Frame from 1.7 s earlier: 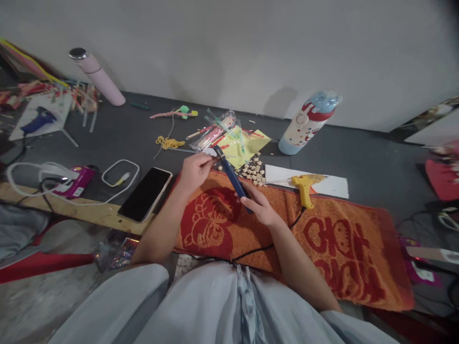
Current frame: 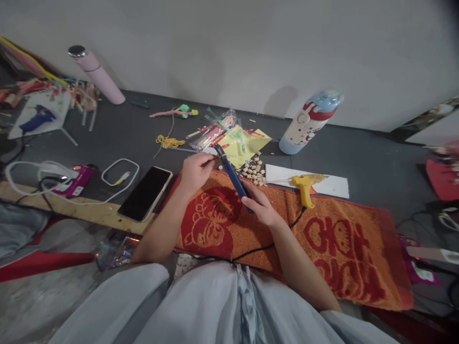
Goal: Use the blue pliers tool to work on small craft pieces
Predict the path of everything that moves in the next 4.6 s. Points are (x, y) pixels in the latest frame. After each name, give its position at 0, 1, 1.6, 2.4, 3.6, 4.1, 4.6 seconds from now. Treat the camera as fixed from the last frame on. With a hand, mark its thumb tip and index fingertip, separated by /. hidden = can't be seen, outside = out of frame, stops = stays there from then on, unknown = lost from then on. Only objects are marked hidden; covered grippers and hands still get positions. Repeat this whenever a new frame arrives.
blue pliers tool: hidden (231, 178) (241, 170) (239, 172) (232, 177) (233, 179) (234, 181)
left hand: (214, 160)/(217, 162) (215, 159)/(214, 166) (253, 183)/(249, 177) (251, 181)/(245, 180) (219, 151)/(220, 155) (220, 156)/(220, 158) (220, 156)/(220, 158)

